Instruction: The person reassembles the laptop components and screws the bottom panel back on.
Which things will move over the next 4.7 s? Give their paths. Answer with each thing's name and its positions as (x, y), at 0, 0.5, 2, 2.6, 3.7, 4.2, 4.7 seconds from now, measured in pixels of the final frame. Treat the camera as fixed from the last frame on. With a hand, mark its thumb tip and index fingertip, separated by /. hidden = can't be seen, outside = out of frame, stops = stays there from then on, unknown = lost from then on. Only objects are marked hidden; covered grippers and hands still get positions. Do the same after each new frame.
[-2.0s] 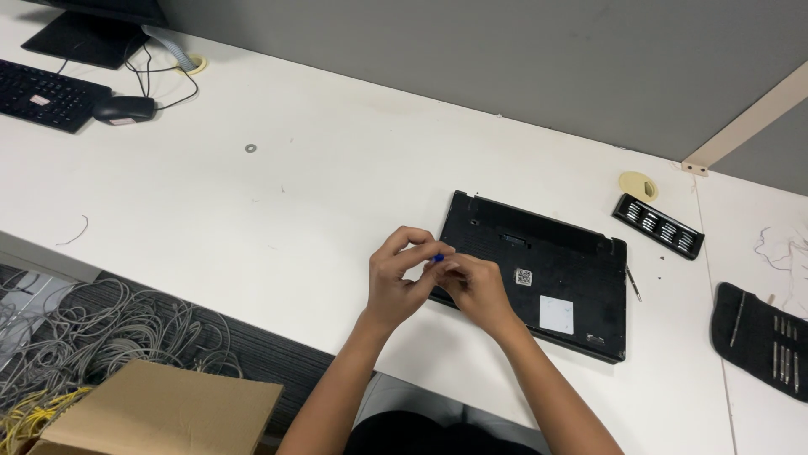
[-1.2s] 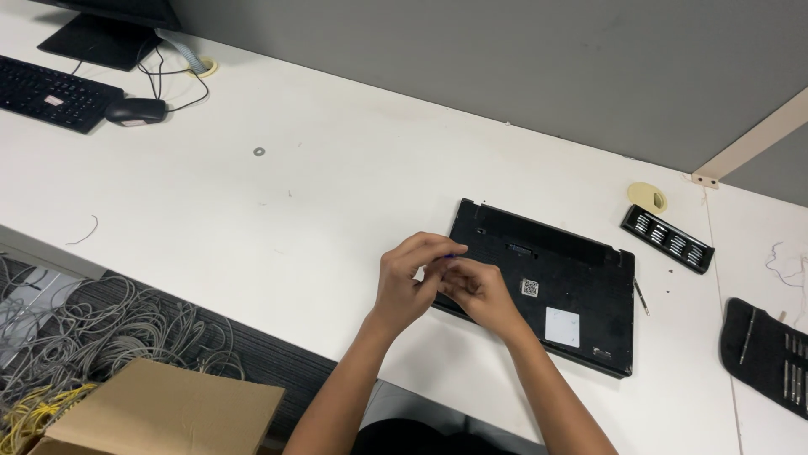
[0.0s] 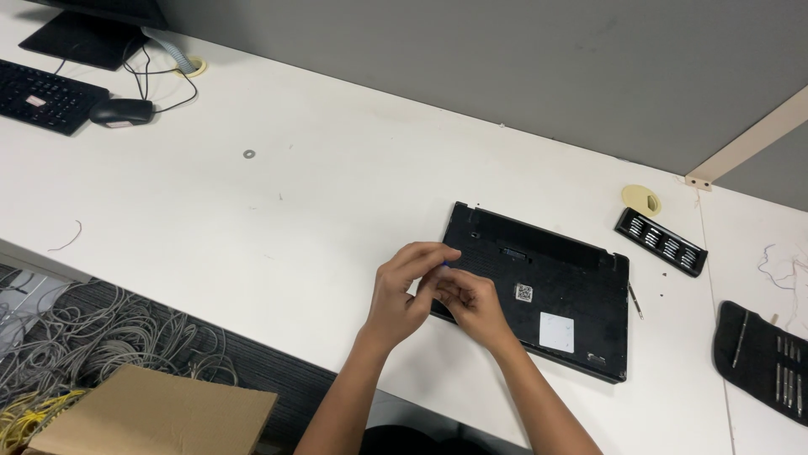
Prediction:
left hand: (440, 269)/(457, 253) (434, 268)/(457, 252) (449, 271)/(463, 259) (456, 263)/(473, 257) stops
right hand: (437, 293)/(430, 281) (441, 293)/(430, 278) (437, 292)/(435, 283) (447, 293)/(446, 277) (437, 288)/(441, 285) stops

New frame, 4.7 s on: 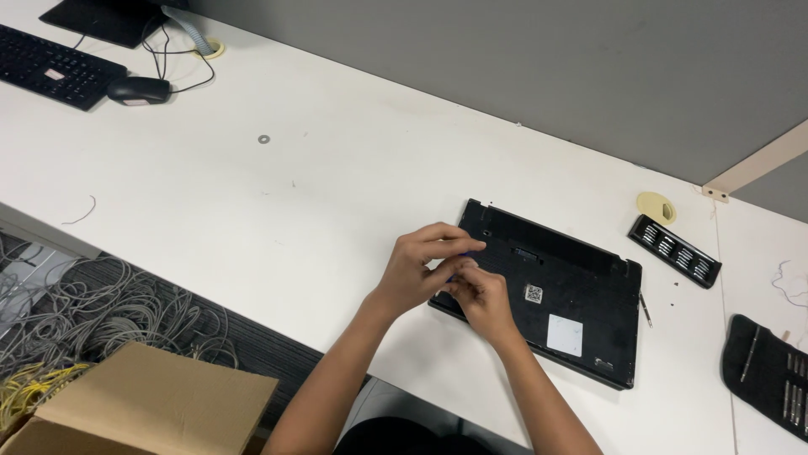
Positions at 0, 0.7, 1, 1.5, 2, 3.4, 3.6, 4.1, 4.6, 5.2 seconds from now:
blue-handled screwdriver: (465, 260) (454, 271) (454, 273) (452, 271) (449, 274) (593, 288) (635, 299) (682, 306) (572, 239) (564, 246)
left hand: (467, 259)/(483, 248) (452, 261)/(473, 257) (452, 263)/(475, 260) (465, 267)/(470, 258) (455, 265)/(472, 261) (487, 269)/(486, 252) (497, 281)/(496, 261) (520, 292)/(517, 264) (527, 323)/(511, 263) (528, 324)/(512, 265)
right hand: (450, 284)/(450, 284) (446, 284)/(441, 276) (447, 279)/(444, 271) (444, 284)/(441, 271) (443, 279)/(445, 269) (567, 305)/(564, 295) (608, 310)/(608, 301) (650, 316)/(649, 309) (551, 247)/(556, 240) (554, 256)/(547, 247)

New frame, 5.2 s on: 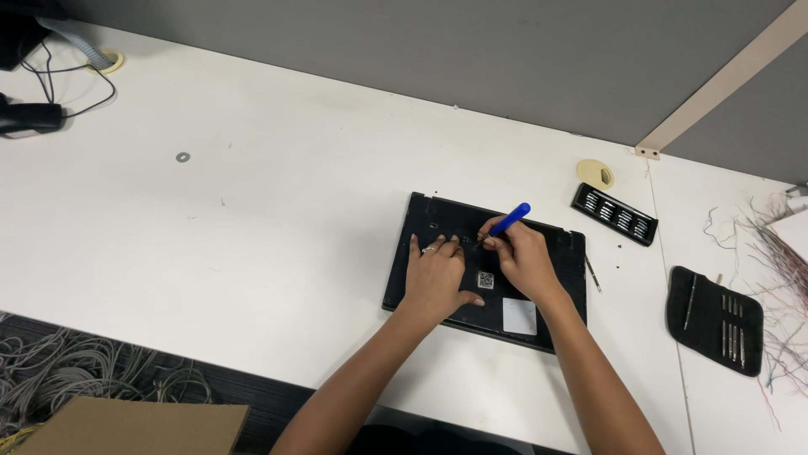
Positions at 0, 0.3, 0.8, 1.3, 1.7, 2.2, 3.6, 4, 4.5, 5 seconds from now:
black laptop: (490, 274) (490, 274) (490, 274) (489, 280) (488, 283) (486, 279) (491, 250) (517, 263) (492, 288) (486, 295)
blue-handled screwdriver: (501, 226) (501, 223) (535, 207) (596, 261) (604, 264) (607, 262) (632, 252) (673, 270) (641, 300) (631, 304)
left hand: (476, 307)/(455, 250) (498, 230)/(480, 204) (509, 227)/(500, 195) (427, 243)/(399, 255) (430, 232)/(397, 253) (413, 211)/(398, 246) (430, 223)/(417, 203) (428, 257)/(420, 236) (417, 295)/(410, 274) (406, 282)/(417, 267)
right hand: (493, 237)/(485, 228) (487, 237)/(485, 229) (509, 222)/(507, 222) (560, 275)/(583, 293) (560, 274)/(584, 291) (571, 268)/(584, 286) (580, 281)/(614, 282) (597, 282)/(607, 284) (616, 300)/(617, 314) (586, 307)/(619, 319)

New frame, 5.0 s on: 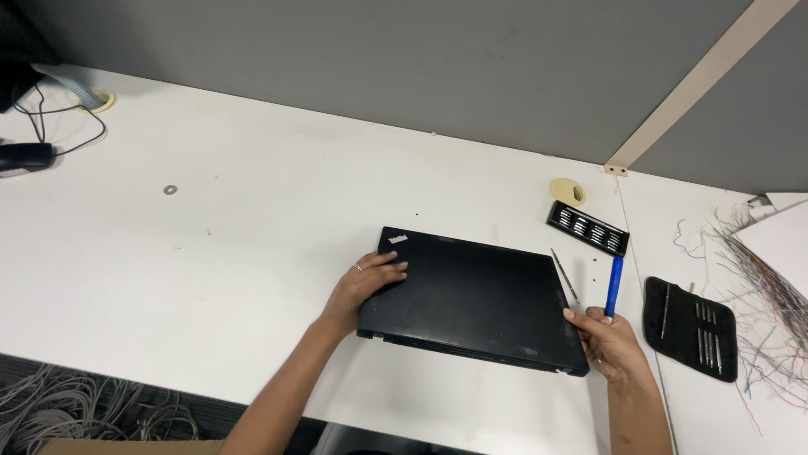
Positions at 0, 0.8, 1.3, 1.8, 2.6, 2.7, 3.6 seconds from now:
blue-handled screwdriver: (611, 305) (610, 303) (610, 307) (589, 300) (571, 296) (571, 297) (575, 302)
left hand: (394, 291)/(404, 275) (369, 278)/(378, 288) (380, 282)/(379, 294) (383, 283)/(370, 310) (386, 287)/(371, 310) (386, 287)/(370, 311) (445, 274)/(408, 232)
right hand: (569, 309)/(600, 320) (568, 309)/(596, 320) (562, 312)/(588, 324) (554, 318)/(576, 336) (554, 318)/(564, 336) (553, 319)/(564, 337) (547, 322)/(572, 343)

